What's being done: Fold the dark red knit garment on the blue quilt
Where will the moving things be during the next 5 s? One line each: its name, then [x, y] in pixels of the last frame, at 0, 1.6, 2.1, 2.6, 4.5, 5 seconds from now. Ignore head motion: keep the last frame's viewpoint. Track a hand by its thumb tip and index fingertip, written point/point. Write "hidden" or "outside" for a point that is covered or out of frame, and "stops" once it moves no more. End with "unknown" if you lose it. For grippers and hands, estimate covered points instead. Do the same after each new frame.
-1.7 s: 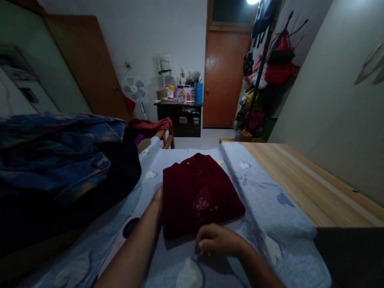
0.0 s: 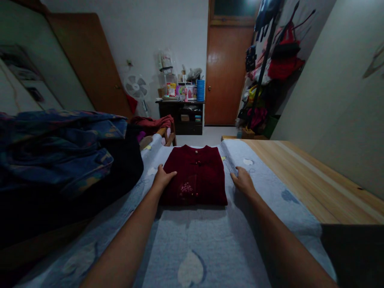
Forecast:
dark red knit cardigan: [194, 175] [196, 211] [190, 189] [184, 192] [192, 201] [192, 200]
left hand: [178, 172]/[167, 163] [185, 246]/[192, 222] [166, 187]/[157, 180] [149, 183]/[131, 171] [171, 218]/[164, 201] [171, 208]/[169, 193]

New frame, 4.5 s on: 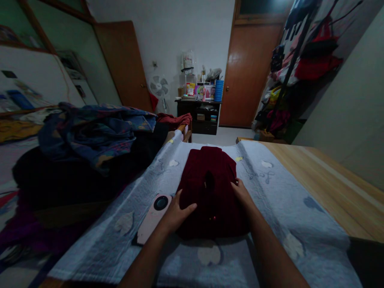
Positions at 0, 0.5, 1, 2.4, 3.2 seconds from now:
dark red knit cardigan: [211, 192] [212, 191] [205, 200] [214, 165] hidden
left hand: [193, 203]/[186, 188] [195, 194]/[192, 181] unknown

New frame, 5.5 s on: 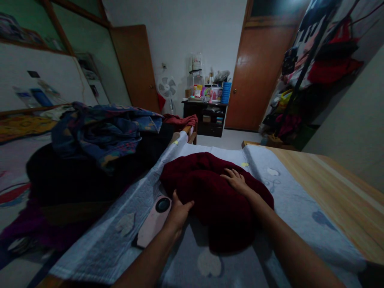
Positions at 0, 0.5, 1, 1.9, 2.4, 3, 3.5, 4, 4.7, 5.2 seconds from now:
dark red knit cardigan: [216, 194] [221, 187] [226, 197] [214, 201] [216, 201] [218, 199] [211, 193] [211, 199] [209, 200] [217, 190]
left hand: [194, 199]/[179, 187] [202, 188]/[189, 167] [230, 204]/[231, 179] [167, 194]/[174, 189] [222, 213]/[227, 192] [199, 211]/[203, 212] [187, 185]/[191, 180] [194, 187]/[189, 173] [180, 178]/[187, 176] [208, 208]/[206, 186]
right hand: [227, 181]/[219, 177] [241, 172]/[233, 167] [237, 188]/[228, 178] [242, 190]/[236, 188] unknown

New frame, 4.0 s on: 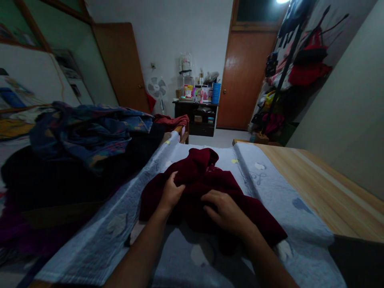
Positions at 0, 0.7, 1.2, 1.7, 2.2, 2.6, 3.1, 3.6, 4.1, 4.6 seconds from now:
dark red knit cardigan: [203, 192] [200, 194] [209, 184] stops
left hand: [186, 183]/[181, 170] [172, 174]/[179, 172] [201, 202]/[198, 182] [200, 197]/[197, 181] [196, 195]/[199, 187] stops
right hand: [207, 208]/[200, 199] [221, 196]/[215, 186] [234, 176]/[241, 165] [222, 200]/[226, 177] [231, 196]/[229, 181] [232, 197]/[228, 182] [233, 197]/[229, 183] [232, 196]/[229, 183] [231, 195]/[230, 182] [229, 194]/[231, 182]

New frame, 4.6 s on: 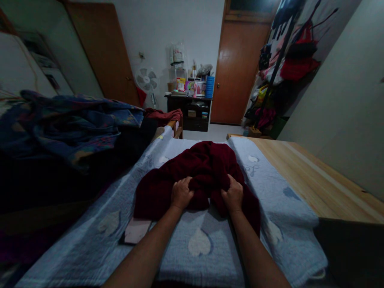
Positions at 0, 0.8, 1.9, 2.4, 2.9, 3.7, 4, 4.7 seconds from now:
dark red knit cardigan: [203, 177] [203, 177] [213, 176] [215, 176] [216, 175] [217, 176] [214, 173] [220, 174]
left hand: [191, 189]/[193, 181] [192, 187]/[192, 181] [192, 188]/[191, 178] [188, 183]/[190, 172] [182, 166]/[187, 158] [159, 173]/[161, 171] [163, 146]/[165, 144] [174, 147]/[170, 146]
right hand: [224, 186]/[225, 175] [227, 185]/[225, 176] [212, 190]/[213, 175] [209, 194]/[214, 177] [210, 193]/[216, 175] stops

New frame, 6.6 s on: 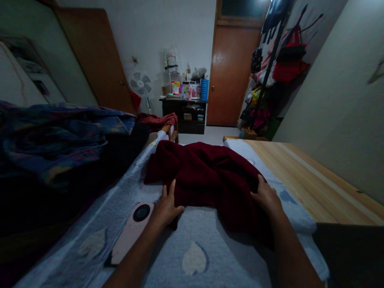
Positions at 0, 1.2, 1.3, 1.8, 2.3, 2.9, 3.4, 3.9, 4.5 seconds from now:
left hand: [180, 206]/[174, 180] [187, 221]/[197, 203] [186, 219]/[196, 200] [185, 206]/[193, 198] [183, 208]/[192, 199] [196, 183]/[198, 177] [198, 199]/[204, 197] [202, 202]/[206, 199] [205, 205]/[206, 200]
right hand: [250, 189]/[258, 175] [230, 198]/[229, 181] [233, 196]/[229, 182] [248, 177]/[247, 171] [219, 214]/[209, 203] [224, 206]/[218, 197] [252, 207]/[247, 202] [251, 215]/[245, 205] [249, 219]/[243, 209]

